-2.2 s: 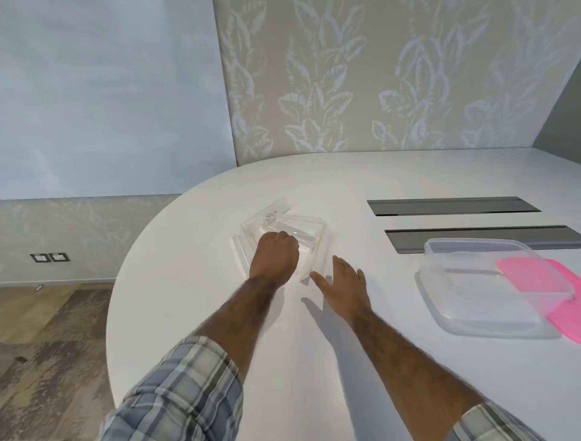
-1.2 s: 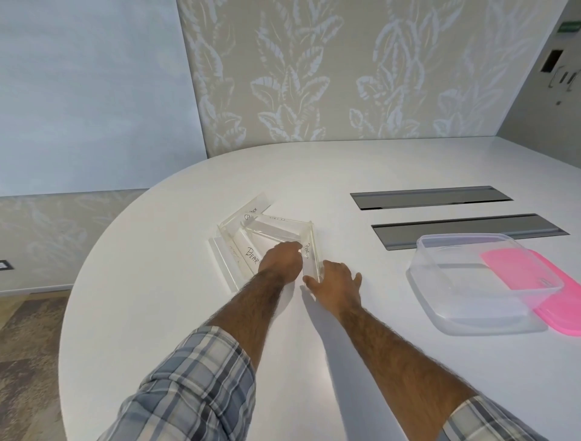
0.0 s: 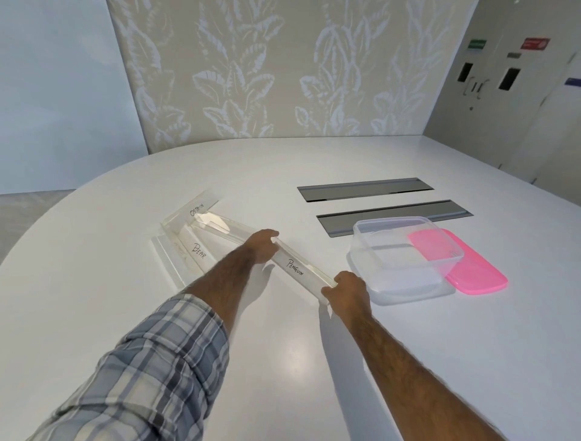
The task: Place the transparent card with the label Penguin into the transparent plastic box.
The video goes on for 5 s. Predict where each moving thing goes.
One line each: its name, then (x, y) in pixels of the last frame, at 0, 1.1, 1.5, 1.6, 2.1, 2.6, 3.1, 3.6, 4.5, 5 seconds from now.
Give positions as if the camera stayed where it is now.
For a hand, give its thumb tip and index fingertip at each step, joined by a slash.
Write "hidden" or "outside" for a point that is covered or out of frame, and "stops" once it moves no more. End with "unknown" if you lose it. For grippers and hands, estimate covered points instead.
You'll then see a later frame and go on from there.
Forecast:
transparent card labeled Penguin: (299, 268) (295, 275) (297, 275) (297, 275) (296, 277) (310, 249) (398, 227) (402, 236) (393, 256) (387, 249)
left hand: (274, 245)/(275, 233) (253, 256)/(264, 253) (260, 260)/(265, 251) (262, 268)/(269, 251) (260, 276)/(272, 259) (273, 253)/(280, 236) (374, 232)/(371, 215) (386, 244)/(378, 224) (370, 251)/(368, 248) (370, 242)/(378, 207)
right hand: (328, 292)/(334, 288) (343, 283)/(337, 275) (338, 287)/(338, 277) (333, 293)/(336, 278) (329, 298)/(329, 272) (349, 267)/(346, 246) (443, 238)/(426, 218) (444, 233)/(424, 217) (427, 247)/(417, 244) (412, 245)/(405, 214)

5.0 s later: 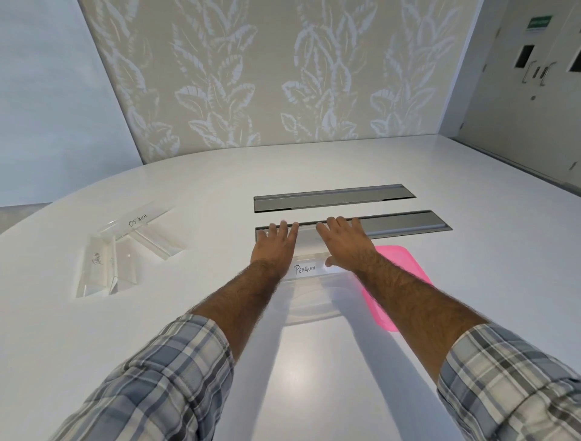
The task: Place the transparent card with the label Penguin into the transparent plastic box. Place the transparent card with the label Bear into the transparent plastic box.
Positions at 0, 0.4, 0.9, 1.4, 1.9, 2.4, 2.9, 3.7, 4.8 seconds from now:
transparent card labeled Bear: (120, 265) (120, 265) (120, 265) (120, 265) (120, 265) (121, 262) (146, 265) (152, 270) (248, 237)
left hand: (280, 259)/(291, 220) (292, 244)/(284, 212) (187, 230)/(172, 199) (37, 251)/(37, 222) (50, 246)/(59, 226) (85, 244)/(101, 226) (99, 248)/(121, 230) (112, 268)/(132, 249) (210, 254)/(215, 229)
right hand: (331, 264)/(326, 228) (317, 246)/(323, 220) (214, 221)/(231, 183) (90, 244)/(124, 206) (86, 260)/(116, 231) (103, 276)/(126, 267) (154, 273)/(164, 263) (155, 282)/(166, 264) (273, 246)/(270, 219)

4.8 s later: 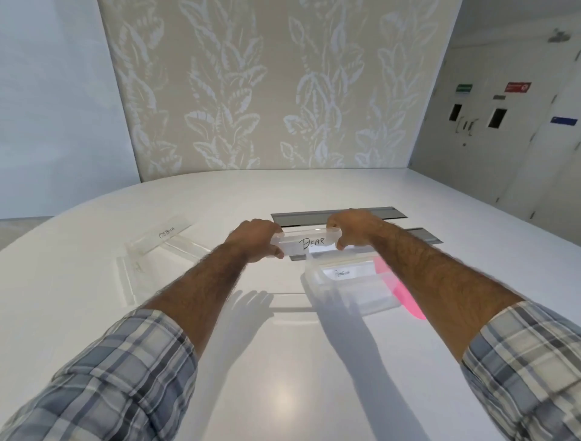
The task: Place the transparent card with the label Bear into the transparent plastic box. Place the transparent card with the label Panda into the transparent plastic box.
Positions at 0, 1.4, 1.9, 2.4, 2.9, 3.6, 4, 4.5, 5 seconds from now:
transparent card labeled Bear: (310, 242) (347, 257) (347, 264) stops
left hand: (281, 256)/(280, 235) (326, 259)/(322, 249) (322, 265)/(321, 259) (319, 257)/(319, 257) (305, 223)/(296, 205) (101, 245)/(105, 229) (85, 260)/(101, 243) (117, 266)/(120, 265) (136, 286)/(130, 278)
right hand: (338, 247)/(330, 226) (376, 254)/(365, 244) (375, 254)/(367, 250) (375, 248)/(365, 250) (319, 233)/(320, 206) (168, 248)/(182, 220) (126, 276)/(159, 276) (111, 288)/(138, 282) (145, 271)/(141, 274)

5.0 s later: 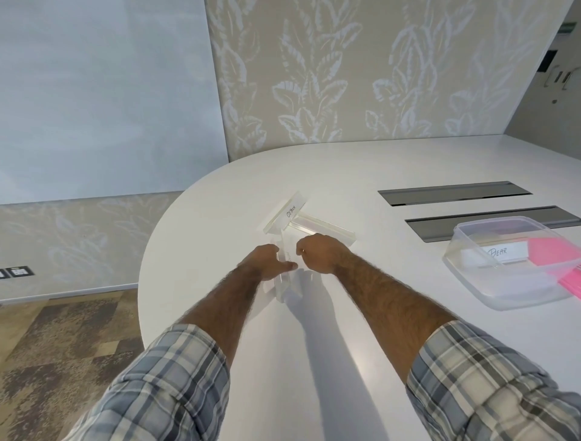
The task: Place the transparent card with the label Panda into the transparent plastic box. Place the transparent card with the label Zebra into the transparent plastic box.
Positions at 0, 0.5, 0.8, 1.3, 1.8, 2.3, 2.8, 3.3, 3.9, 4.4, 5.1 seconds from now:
transparent card labeled Panda: (287, 264) (294, 280) (300, 281) (316, 283) (382, 253) (526, 234) (535, 241) (529, 245) (520, 261) (523, 272) hidden
left hand: (295, 265)/(278, 256) (284, 279)/(291, 264) (283, 288)/(277, 267) (303, 288)/(304, 274) (367, 259)/(369, 246) (517, 239)/(507, 222) (521, 247)/(508, 231) (512, 251)/(499, 234) (501, 262)/(493, 250) (500, 266)/(496, 262) (463, 207)/(441, 188)
right hand: (308, 252)/(299, 254) (329, 270)/(314, 253) (327, 273)/(318, 258) (347, 282)/(338, 267) (416, 254)/(405, 237) (568, 235)/(548, 217) (574, 237)/(551, 220) (565, 241)/(543, 226) (541, 260)/(547, 254) (544, 268)/(528, 256) (485, 214)/(476, 181)

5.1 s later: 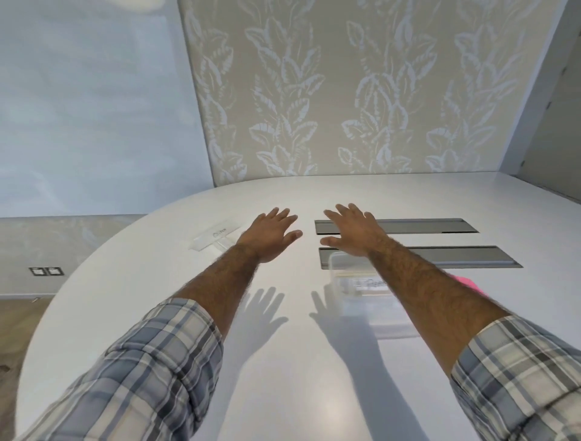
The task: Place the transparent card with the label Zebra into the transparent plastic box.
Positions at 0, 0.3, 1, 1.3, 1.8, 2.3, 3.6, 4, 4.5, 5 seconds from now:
transparent card labeled Zebra: (227, 245) (227, 245) (234, 251) (242, 254) (243, 262) (240, 272) (232, 289) (238, 273) (320, 243) (380, 267)
left hand: (293, 231)/(290, 216) (204, 230)/(208, 219) (203, 240)/(214, 229) (215, 244)/(226, 229) (223, 247)/(221, 237) (232, 271)/(235, 266) (211, 292)/(214, 282) (220, 274)/(226, 261) (302, 253)/(300, 238) (365, 274)/(359, 259)
right hand: (320, 240)/(325, 211) (258, 236)/(268, 215) (238, 254)/(248, 246) (247, 257)/(250, 253) (244, 264)/(248, 261) (228, 279)/(233, 284) (249, 283)/(247, 277) (255, 270)/(254, 261) (346, 246)/(340, 229) (412, 266)/(400, 250)

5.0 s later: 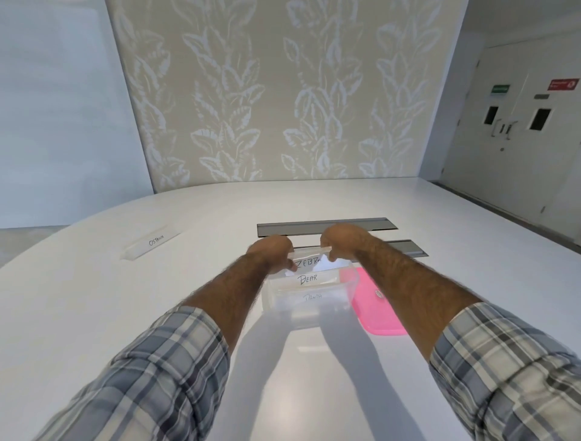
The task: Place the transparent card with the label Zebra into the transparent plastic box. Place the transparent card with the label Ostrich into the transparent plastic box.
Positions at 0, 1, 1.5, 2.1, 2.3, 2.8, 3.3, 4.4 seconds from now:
transparent card labeled Zebra: (308, 262) (313, 285) (313, 294) (306, 294) (306, 294) (306, 294) (306, 294) hidden
transparent card labeled Ostrich: (153, 242) (153, 242) (153, 242) (153, 242) (153, 242) (153, 242) (154, 239) (154, 261)
left hand: (295, 269)/(290, 256) (298, 287)/(296, 277) (293, 285)/(294, 284) (245, 235)/(242, 222) (180, 234)/(177, 218) (100, 245)/(97, 232) (133, 248)/(129, 246) (116, 261)/(123, 252)
right hand: (334, 259)/(325, 245) (337, 281)/(332, 276) (336, 279)/(333, 280) (257, 238)/(263, 221) (206, 236)/(213, 209) (139, 243)/(153, 221) (159, 246)/(172, 236) (159, 251)/(161, 243)

